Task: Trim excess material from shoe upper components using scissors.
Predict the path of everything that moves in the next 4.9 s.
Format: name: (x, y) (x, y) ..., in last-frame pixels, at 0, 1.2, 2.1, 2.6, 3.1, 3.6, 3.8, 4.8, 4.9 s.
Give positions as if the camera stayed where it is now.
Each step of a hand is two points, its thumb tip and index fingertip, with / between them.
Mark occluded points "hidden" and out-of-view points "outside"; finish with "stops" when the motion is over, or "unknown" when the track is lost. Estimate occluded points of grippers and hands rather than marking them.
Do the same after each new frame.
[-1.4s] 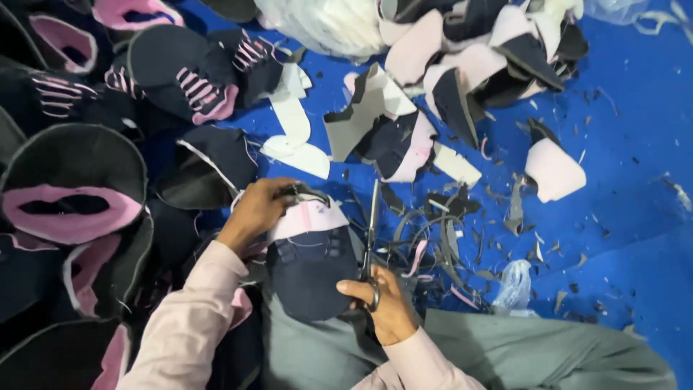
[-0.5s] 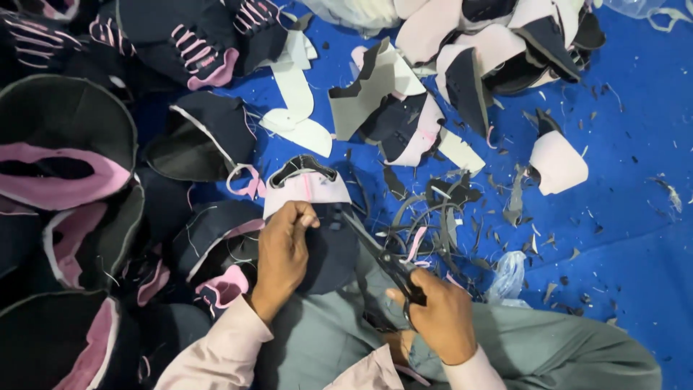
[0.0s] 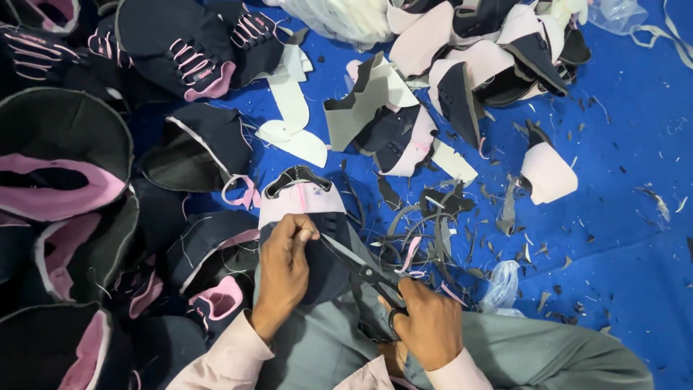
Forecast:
large black-handled scissors: (368, 273) (347, 274) (343, 280) (337, 287) (386, 232) (387, 246) (394, 247) (411, 323) (407, 343)
navy and pink shoe upper: (314, 234) (302, 246) (304, 242) (285, 236) (327, 282) (318, 285) (325, 281) (348, 343) (351, 349)
left hand: (305, 228)/(308, 231) (274, 243)/(273, 239) (260, 226)/(276, 211) (242, 153)/(229, 130) (344, 234)/(336, 230) (188, 126)/(183, 120) (222, 216)/(183, 185) (337, 346)/(339, 325) (346, 355)/(348, 323)
right hand: (391, 300)/(404, 295) (376, 304)/(390, 291) (366, 310)/(378, 302) (358, 318)/(373, 309) (367, 269)/(363, 273) (355, 282)/(364, 279) (359, 287)/(367, 287) (377, 354)/(397, 354) (376, 352)/(401, 358)

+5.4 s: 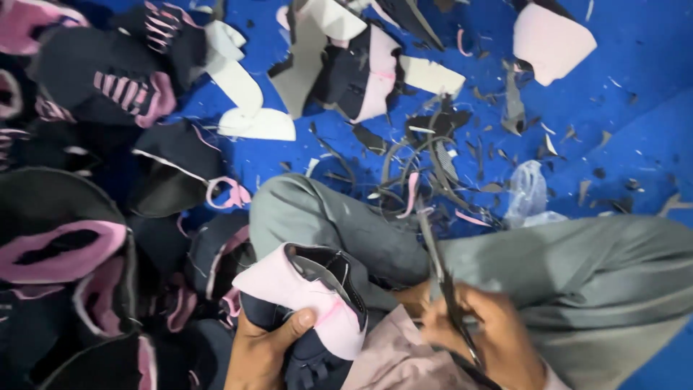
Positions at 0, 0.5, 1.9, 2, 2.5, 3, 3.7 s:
large black-handled scissors: (445, 284) (409, 329) (417, 348) (426, 365) (422, 349) (424, 371) (424, 357)
navy and pink shoe upper: (305, 312) (286, 319) (299, 324) (302, 328) (308, 323) (323, 342) (323, 341)
left hand: (316, 315)/(297, 268) (309, 328)/(285, 275) (312, 339)/(288, 279) (312, 345)/(289, 282) (325, 343)/(300, 279) (335, 374)/(333, 312) (336, 365)/(333, 312)
right hand: (427, 331)/(440, 317) (417, 368)/(438, 326) (439, 386)/(463, 370) outside/(469, 388) (448, 386)/(453, 377) outside/(469, 380) outside/(490, 364)

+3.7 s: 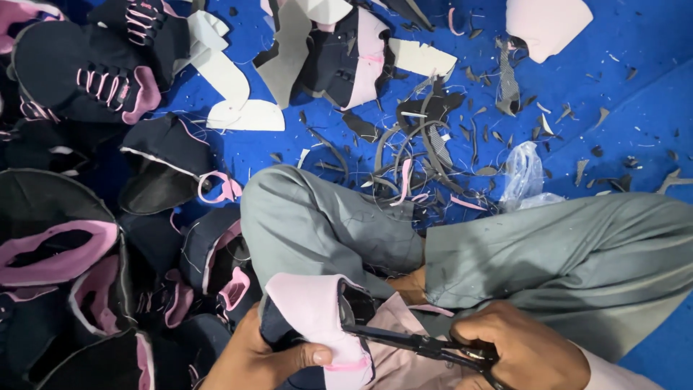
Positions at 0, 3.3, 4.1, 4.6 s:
large black-handled scissors: (420, 343) (450, 349) (432, 336) (407, 354)
navy and pink shoe upper: (316, 331) (363, 319) (375, 339) (378, 341)
left hand: (329, 356)/(326, 302) (363, 358)/(354, 320) (322, 318)/(298, 289) outside/(379, 365)
right hand: (463, 389)/(486, 349) (438, 372)/(458, 359) (420, 371)/(436, 353) (435, 387)/(428, 345)

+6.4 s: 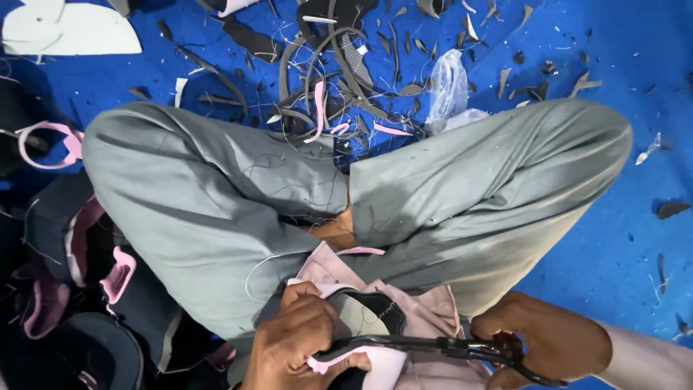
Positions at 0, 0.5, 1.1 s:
large black-handled scissors: (449, 347) (437, 346) (416, 336)
right hand: outside/(508, 351) (474, 386)/(487, 350) (448, 389)/(473, 335)

